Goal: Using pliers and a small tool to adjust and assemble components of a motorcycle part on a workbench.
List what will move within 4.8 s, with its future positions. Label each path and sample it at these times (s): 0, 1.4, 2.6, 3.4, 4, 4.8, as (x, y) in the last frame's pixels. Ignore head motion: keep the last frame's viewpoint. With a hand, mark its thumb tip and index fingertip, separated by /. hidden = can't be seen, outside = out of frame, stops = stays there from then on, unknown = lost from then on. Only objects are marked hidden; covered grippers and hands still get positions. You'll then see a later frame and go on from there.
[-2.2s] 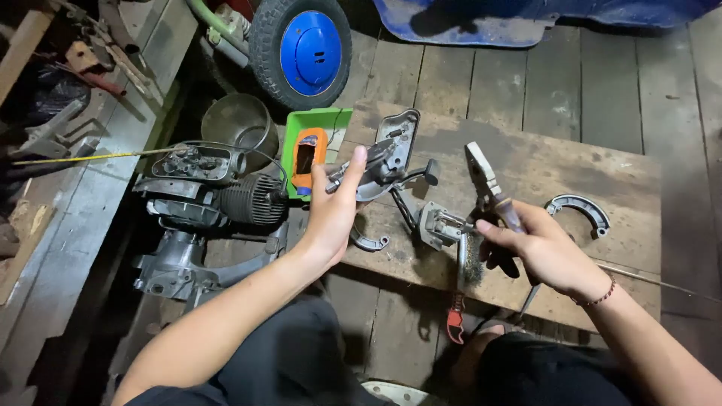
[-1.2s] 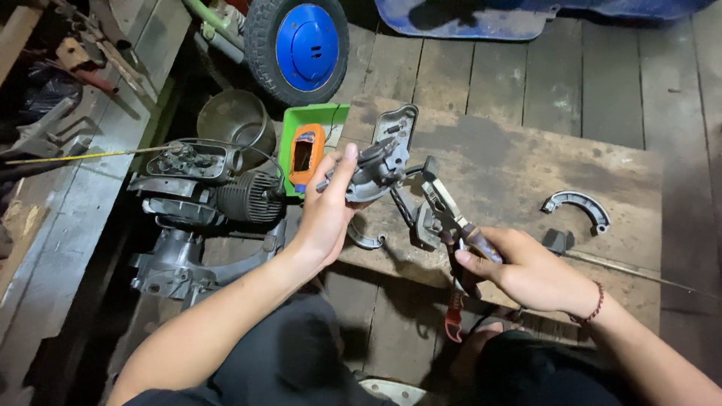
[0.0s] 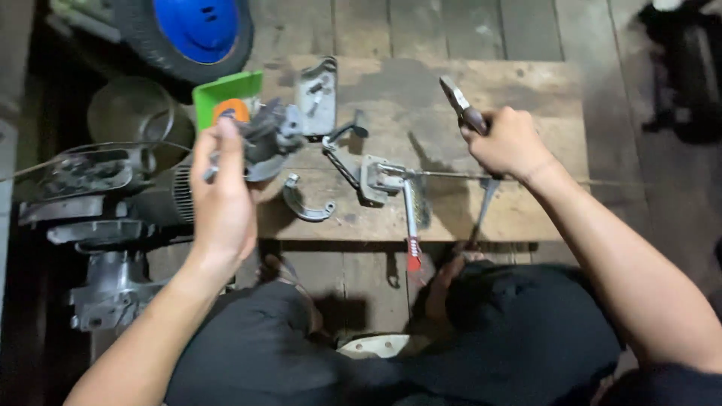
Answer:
gray metal gear selector housing: (264, 140) (260, 135) (246, 116) (238, 116) (229, 131) (231, 151)
pliers with dark brown handles: (466, 112) (410, 151) (414, 162) stops
left hand: (218, 126)/(239, 133) (233, 129)/(242, 123) (191, 98)/(227, 87) (176, 93)/(210, 87) (171, 110)/(202, 108) (184, 147)/(206, 147)
right hand: (463, 139)/(475, 143) (475, 172)/(452, 154) (423, 241)/(437, 238) (332, 92)/(345, 92) (324, 87)/(308, 86) (341, 182)/(342, 167)

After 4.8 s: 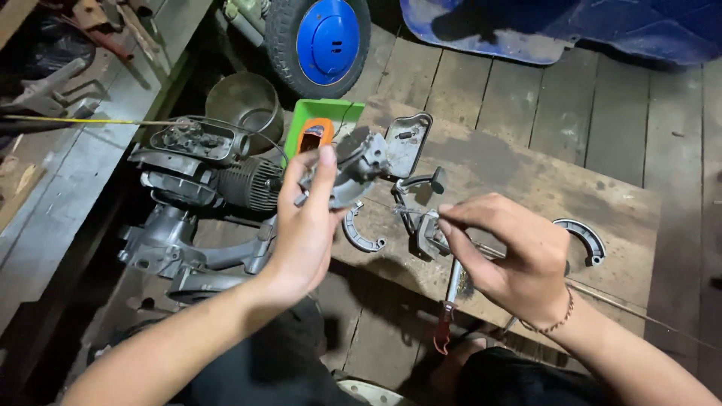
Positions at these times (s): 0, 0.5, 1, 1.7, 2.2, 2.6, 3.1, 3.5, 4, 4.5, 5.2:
gray metal gear selector housing: (353, 169) (378, 209) (384, 201) (395, 211) (390, 209) (384, 205) (386, 207) (399, 215) (401, 222) stops
small wire-bristle tool: (422, 211) hidden hidden hidden (425, 244) (410, 241) (389, 237) hidden hidden hidden hidden
left hand: (326, 155)/(331, 159) (371, 210)/(365, 202) (373, 192)/(370, 197) (384, 207)/(380, 203) (371, 196)/(375, 191) (366, 198)/(367, 193) (369, 200)/(370, 191) (380, 208)/(386, 197) (381, 207)/(387, 205) (383, 209)/(388, 212) (386, 209)/(388, 215)
right hand: (439, 227)/(446, 216) (404, 257)/(398, 239) (409, 245)/(398, 230) (408, 260)/(404, 250) (441, 277)/(437, 257) (440, 276)/(425, 247) (408, 261)/(399, 242) (402, 265)/(401, 255) (398, 281)/(392, 269) (407, 270)/(398, 264) (414, 285)/(398, 270)

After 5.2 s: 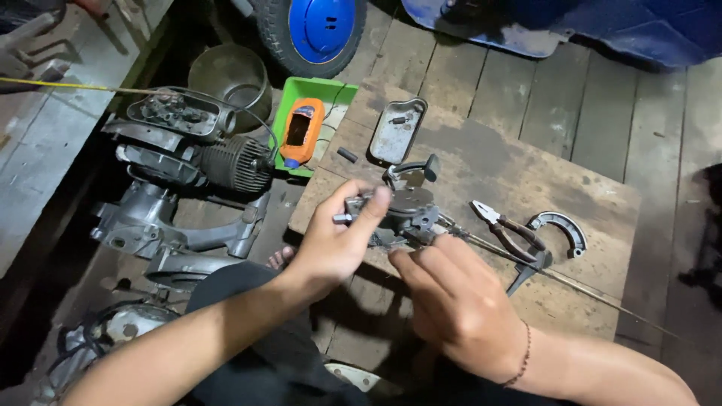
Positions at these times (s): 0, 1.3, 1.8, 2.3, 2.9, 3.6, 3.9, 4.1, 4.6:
gray metal gear selector housing: (398, 212) (402, 211) (407, 211) (407, 208) (410, 210) (416, 212) (410, 209) (410, 210) (416, 217)
left hand: (384, 191)/(385, 199) (398, 204)/(391, 192) (403, 209)/(396, 192) (410, 212)/(401, 190) (415, 219)/(404, 189) (423, 225)/(410, 187) (412, 215)/(400, 185) (412, 217)/(401, 191) (421, 227)/(411, 197)
right hand: (413, 272)/(396, 255) (421, 267)/(404, 246) (422, 265)/(404, 243) (430, 257)/(413, 247) (429, 258)/(413, 241) (441, 271)/(429, 267) (436, 281)/(416, 255) (433, 275)/(417, 259) (438, 270)/(418, 256)

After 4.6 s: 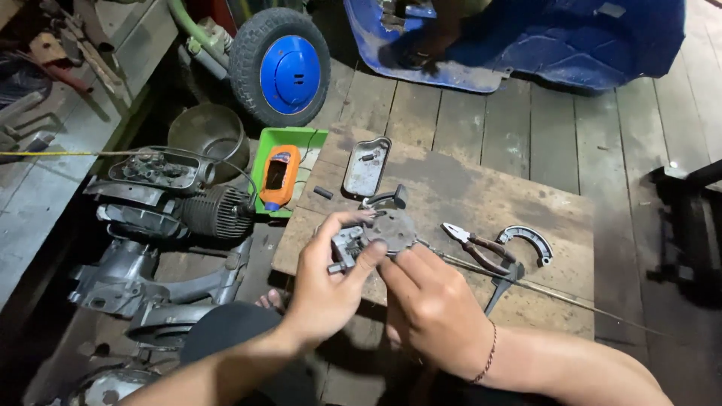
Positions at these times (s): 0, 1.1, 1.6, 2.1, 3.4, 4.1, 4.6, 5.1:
gray metal gear selector housing: (378, 238) (379, 228) (382, 211) (361, 184) (359, 197) (367, 193) (377, 199) (415, 234)
small wire-bristle tool: hidden hidden hidden (409, 210) (416, 188) (438, 192) (450, 189) (434, 188)
left hand: (382, 246)/(373, 222) (372, 223)/(368, 215) (391, 202)/(384, 198) (336, 165)/(342, 175) (330, 163)/(357, 176) (381, 206)/(358, 165) (394, 226)/(368, 174) (427, 255)/(408, 203)
right hand: (405, 284)/(385, 274) (414, 280)/(388, 267) (418, 263)/(401, 254) (435, 225)/(431, 216) (442, 194)/(436, 190) (458, 186)/(447, 182) (466, 179)/(456, 182) (448, 183)/(442, 179)

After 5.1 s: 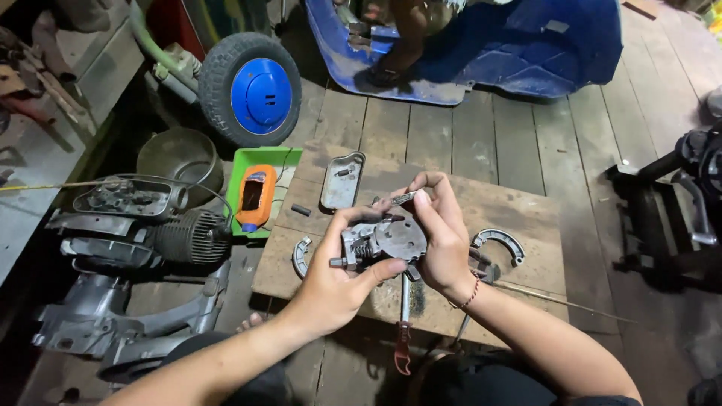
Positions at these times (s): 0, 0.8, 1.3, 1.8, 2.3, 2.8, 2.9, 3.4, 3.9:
gray metal gear selector housing: (388, 244) (381, 238) (380, 234) (379, 239) (382, 238) (384, 244) (384, 242) (381, 238) (346, 203)
small wire-bristle tool: (404, 198) (388, 196) (388, 196) (386, 198) (379, 204) (387, 200) (389, 196) (397, 193) (411, 178)
left hand: (401, 263)/(380, 214) (390, 248)/(371, 220) (377, 231)/(365, 208) (386, 242)/(376, 209) (386, 244)/(362, 213) (383, 228)/(389, 207) (379, 230)/(385, 207) (373, 222)/(381, 197) (330, 190)/(336, 177)
right hand: (417, 193)/(411, 189) (409, 190)/(400, 187) (416, 190)/(409, 187) (407, 190)/(399, 189) (397, 194)/(388, 194) (405, 186)/(396, 188) (413, 187)/(403, 188) (414, 183)/(406, 181) (433, 179)/(432, 173)

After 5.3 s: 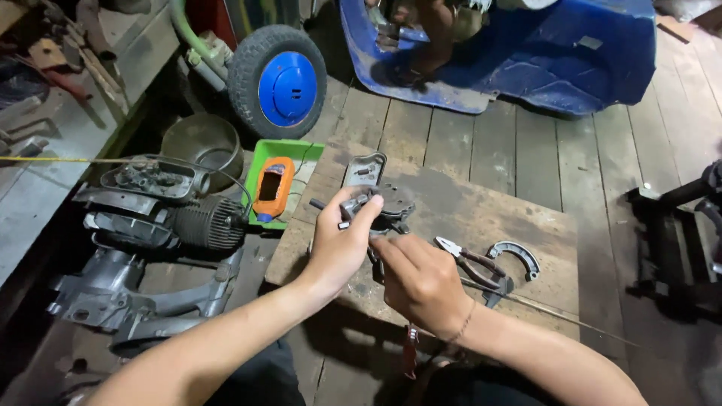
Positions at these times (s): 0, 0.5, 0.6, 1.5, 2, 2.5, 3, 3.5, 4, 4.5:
left hand: (377, 197)/(381, 191) (372, 197)/(375, 192) (374, 197)/(378, 193) (374, 201)/(377, 194) (373, 201)/(366, 192) (380, 206)/(376, 197) (381, 210)/(379, 201) (381, 207)/(378, 200) (376, 209)/(370, 196) (382, 216)/(379, 204)
right hand: (392, 254)/(374, 240) (387, 258)/(376, 245) (390, 250)/(374, 245) (396, 255)/(376, 244) (404, 267)/(384, 248) (396, 259)/(387, 250) (407, 270)/(389, 256) (406, 276)/(390, 268) (406, 274)/(389, 264) (402, 267)/(390, 269)

